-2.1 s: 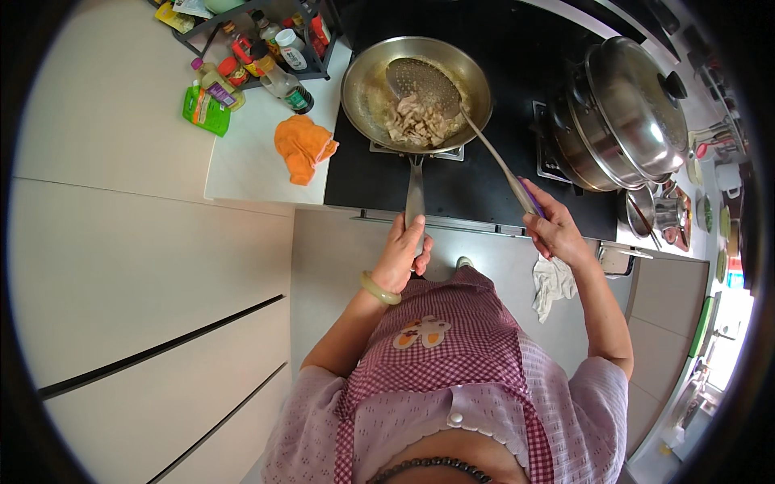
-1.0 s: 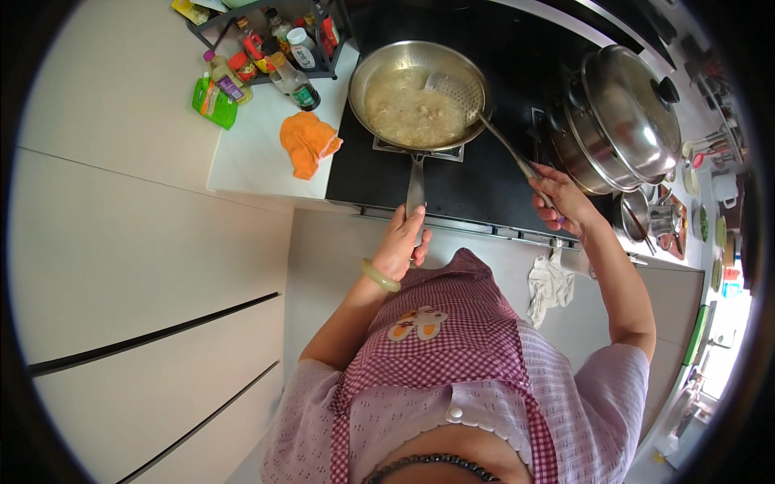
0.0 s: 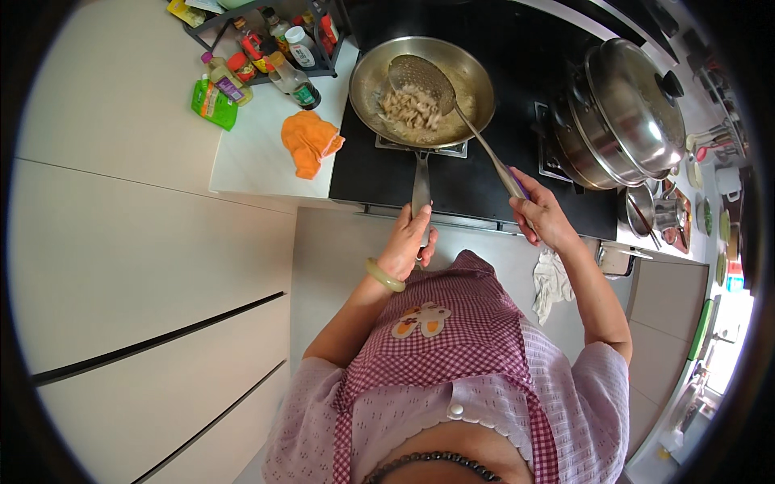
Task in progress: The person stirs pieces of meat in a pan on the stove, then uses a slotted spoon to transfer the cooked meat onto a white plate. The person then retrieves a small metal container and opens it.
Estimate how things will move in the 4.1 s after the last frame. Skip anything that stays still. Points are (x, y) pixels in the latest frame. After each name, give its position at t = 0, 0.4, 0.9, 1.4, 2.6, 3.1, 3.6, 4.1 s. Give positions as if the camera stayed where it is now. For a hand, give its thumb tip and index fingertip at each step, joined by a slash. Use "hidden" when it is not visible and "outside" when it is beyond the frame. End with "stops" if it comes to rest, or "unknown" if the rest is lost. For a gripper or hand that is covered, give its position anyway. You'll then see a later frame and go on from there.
metal slotted spoon with purple handle: (463, 116) (448, 129) (487, 81) (446, 137) (462, 121) (482, 143) stops
left hand: (428, 205)/(431, 211) (426, 204)/(429, 213) (431, 205)/(432, 210) (431, 207)/(432, 212) (386, 208)/(423, 209) (439, 262)/(441, 266) (560, 329)/(558, 329) (611, 320)/(606, 323)
right hand: (514, 200)/(512, 169) (510, 210)/(505, 177) (517, 151)/(519, 124) (508, 163)/(486, 166) (491, 187)/(504, 155) (566, 272)/(565, 274) (572, 373)/(576, 367) (589, 370)/(587, 367)

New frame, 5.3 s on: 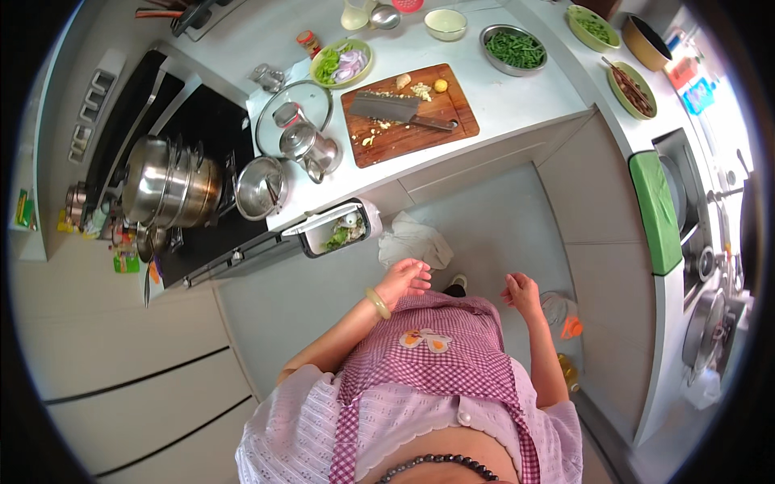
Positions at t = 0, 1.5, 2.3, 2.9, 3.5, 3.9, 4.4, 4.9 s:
left hand: (421, 262)/(427, 268) (447, 243)/(454, 244) (461, 302)/(467, 299) (472, 324)/(477, 320) (485, 304)/(490, 302) (495, 294)/(501, 290) (497, 284)/(503, 281) (499, 283)/(505, 280)
right hand: (509, 277)/(506, 280) (503, 167)/(499, 165) (513, 166)/(510, 142) (496, 172)/(489, 154) (481, 184)/(474, 167) stops

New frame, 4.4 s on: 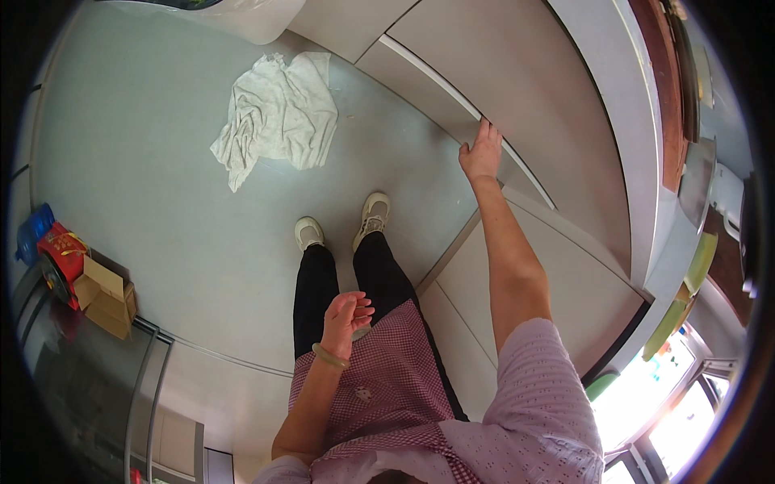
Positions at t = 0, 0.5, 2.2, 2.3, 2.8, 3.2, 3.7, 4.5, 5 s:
white plate: hidden hidden (501, 153) (501, 153) (501, 153) (503, 151) (508, 159) (393, 352) (250, 348)
pull-out dish drawer: (455, 119) (453, 122) (422, 177) (423, 178) (417, 179) (417, 179) (417, 179) (417, 179) (425, 184)
left hand: (351, 298)/(361, 297) (354, 298)/(364, 298) (349, 284)/(357, 283) (352, 288)/(360, 285) (345, 290)/(352, 287) (351, 291)/(356, 287) (355, 290)/(360, 286) (342, 315)/(339, 294) (263, 361)/(255, 341)
right hand: (467, 144)/(486, 116) (465, 147)/(480, 124) (421, 214)/(423, 207) (423, 209)/(426, 203) (499, 174)/(489, 181) (509, 162)/(488, 164) (510, 176)/(503, 172) (430, 292)/(419, 297) (427, 204)/(414, 199)

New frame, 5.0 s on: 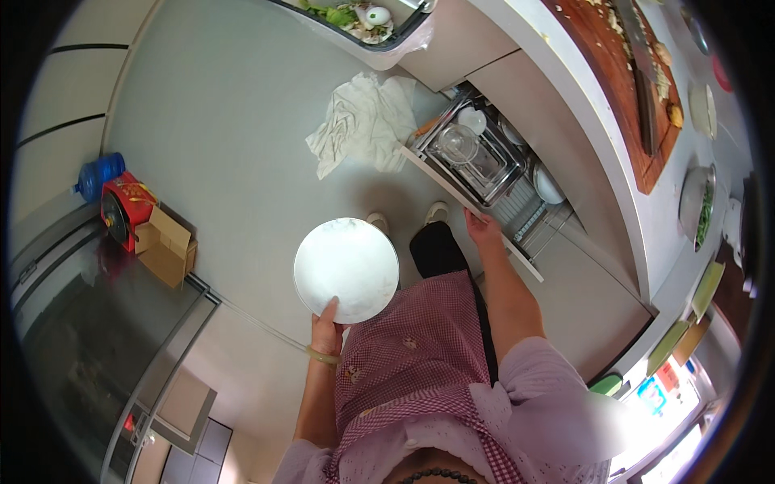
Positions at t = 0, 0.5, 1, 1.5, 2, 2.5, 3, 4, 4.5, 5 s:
white plate: (346, 270) (360, 263) (317, 309) (147, 304) (40, 187) (46, 195) hidden hidden hidden hidden
pull-out dish drawer: (481, 196) (495, 175) (518, 161) (518, 161) hidden hidden hidden hidden hidden hidden
left hand: (337, 301)/(330, 289) (343, 298)/(339, 287) (323, 311)/(327, 299) (216, 290)/(218, 263) (83, 224)/(96, 203) (72, 217)/(81, 210) (39, 119)/(49, 110) unknown
right hand: (480, 214)/(470, 209) (501, 187)/(496, 180) (476, 222)/(474, 217) (371, 225)/(366, 221) (216, 129)/(223, 129) outside unknown

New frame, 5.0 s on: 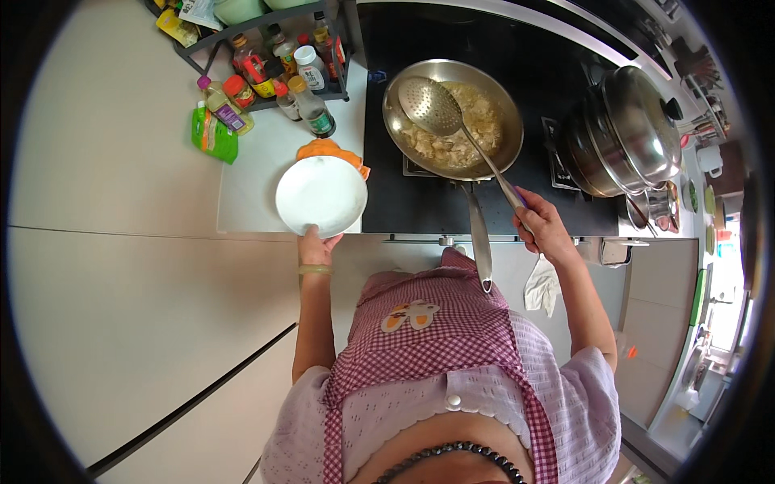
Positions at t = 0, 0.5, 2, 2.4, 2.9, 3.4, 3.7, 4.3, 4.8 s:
metal slotted spoon with purple handle: (469, 136) (521, 126) (490, 144) (493, 146) (512, 155) (475, 162) (495, 141) (503, 124) (472, 167)
right hand: (523, 210)/(515, 189) (549, 194)/(547, 177) (554, 224)/(548, 197) (539, 217)/(536, 191) (559, 215)/(549, 201) (531, 212)/(512, 202) (534, 220)/(529, 196) (536, 189)/(533, 169) (533, 206)/(518, 209)

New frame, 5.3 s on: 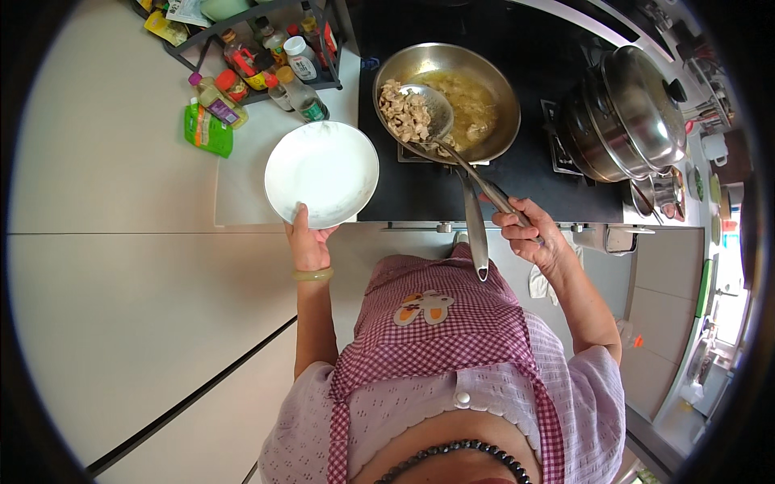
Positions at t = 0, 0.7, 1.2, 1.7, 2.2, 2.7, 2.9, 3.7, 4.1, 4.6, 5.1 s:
metal slotted spoon with purple handle: (449, 150) (460, 140) (476, 126) (479, 128) (480, 135) (491, 134) (491, 118) (502, 108) (518, 100) (485, 150) (462, 142)
white plate: (321, 174) (322, 165) (329, 144) (339, 131) (344, 126) (350, 122) (365, 113) (393, 110) (378, 120) (338, 137) (326, 138)
left hand: (300, 204)/(301, 194) (300, 196)/(298, 186) (304, 173)/(305, 164) (313, 158)/(311, 151) (315, 150)/(315, 145) (314, 144)/(317, 140) (327, 134)/(330, 129) (343, 138)/(362, 123) (329, 151)/(348, 134) (293, 176)/(307, 156) (284, 177)/(298, 158)
right hand: (518, 198)/(488, 195) (517, 201)/(498, 192) (532, 192)/(512, 181) (534, 200)/(518, 189) (532, 204)/(517, 193) (551, 205)/(532, 194) (569, 217)/(541, 193) (575, 204)/(546, 181) (547, 170)/(547, 148) (548, 194)/(532, 189) (530, 191)/(503, 189)

